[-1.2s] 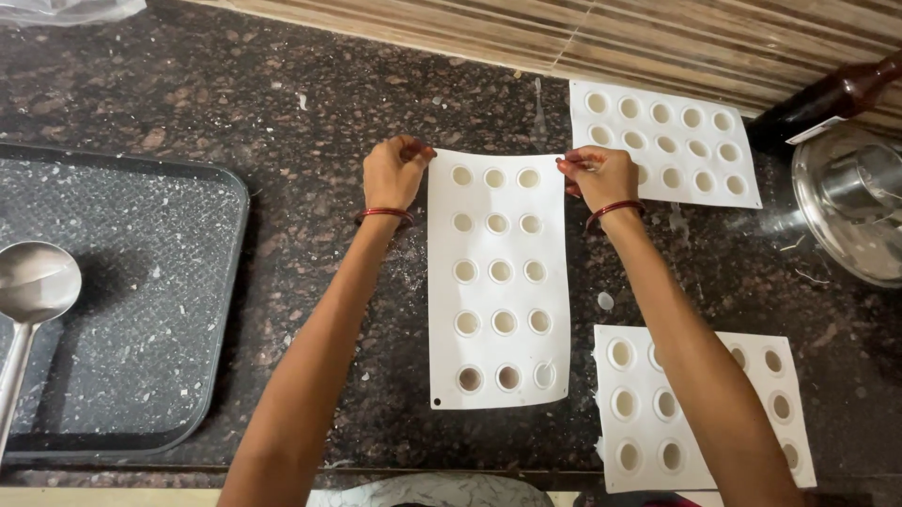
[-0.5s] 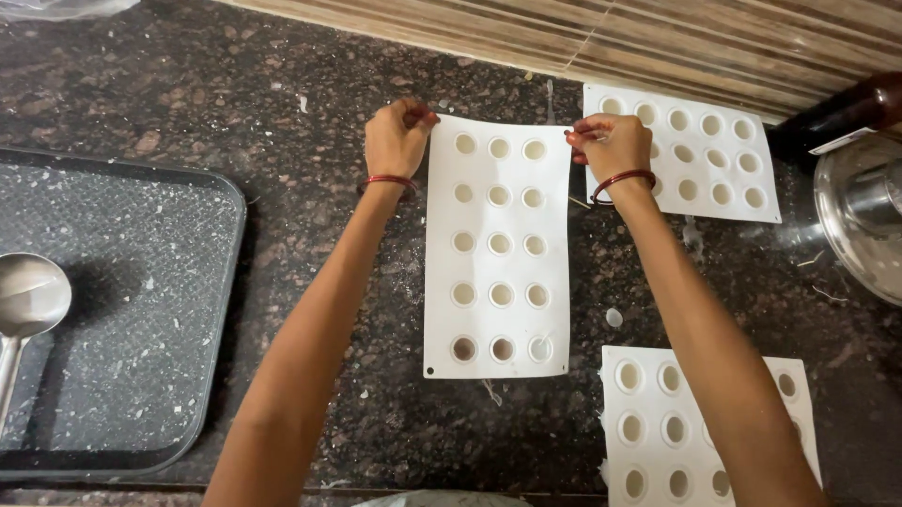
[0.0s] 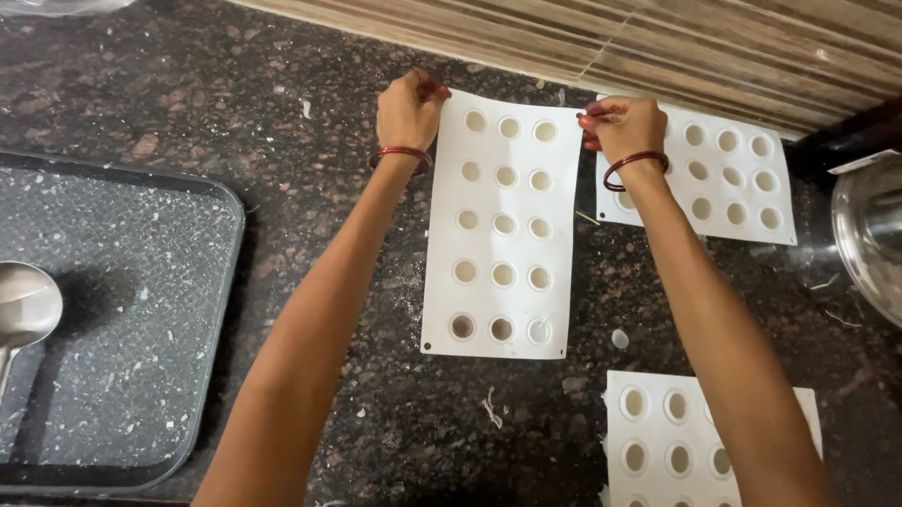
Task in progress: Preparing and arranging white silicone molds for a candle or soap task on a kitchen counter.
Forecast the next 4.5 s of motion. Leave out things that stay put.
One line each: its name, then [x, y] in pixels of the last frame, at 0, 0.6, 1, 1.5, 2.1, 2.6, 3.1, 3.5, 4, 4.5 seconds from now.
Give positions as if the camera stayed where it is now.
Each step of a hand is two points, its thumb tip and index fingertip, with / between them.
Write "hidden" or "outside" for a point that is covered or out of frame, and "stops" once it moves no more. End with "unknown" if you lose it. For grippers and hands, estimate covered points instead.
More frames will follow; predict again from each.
white silicone mold: [503, 225] [502, 206] [504, 194] [506, 193] [514, 187] [514, 187] [512, 197] [511, 208] [513, 218] [542, 265]
left hand: [439, 89]/[439, 87] [436, 73]/[441, 74] [434, 66]/[439, 63] [439, 63]/[435, 63] [381, 198]/[380, 192] [412, 280]/[411, 273] [419, 288]/[412, 274] [413, 282]/[407, 268] [407, 279]/[400, 265] [401, 294]/[395, 280]
right hand: [584, 118]/[585, 111] [581, 105]/[583, 100] [578, 96]/[583, 90] [590, 99]/[586, 90] [596, 244]/[587, 231] [578, 295]/[571, 281] [571, 297]/[568, 289] [568, 298]/[568, 293] [561, 302]/[560, 296] [654, 349]/[644, 330]

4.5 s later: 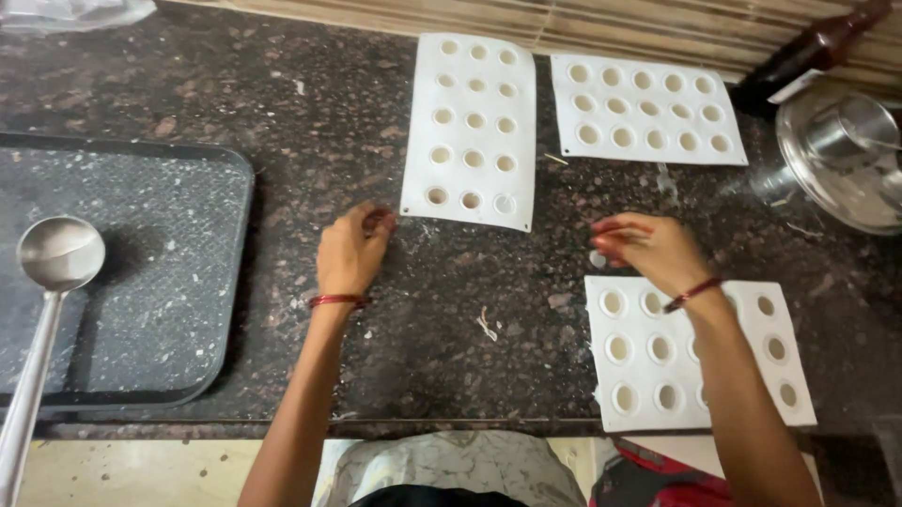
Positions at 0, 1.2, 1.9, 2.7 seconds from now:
left hand: [386, 218]/[381, 212] [552, 267]/[565, 251] [535, 254]/[540, 249] [492, 275]/[491, 276]
right hand: [605, 243]/[596, 232] [857, 373]/[848, 356] [814, 358]/[806, 337] [700, 284]/[692, 274]

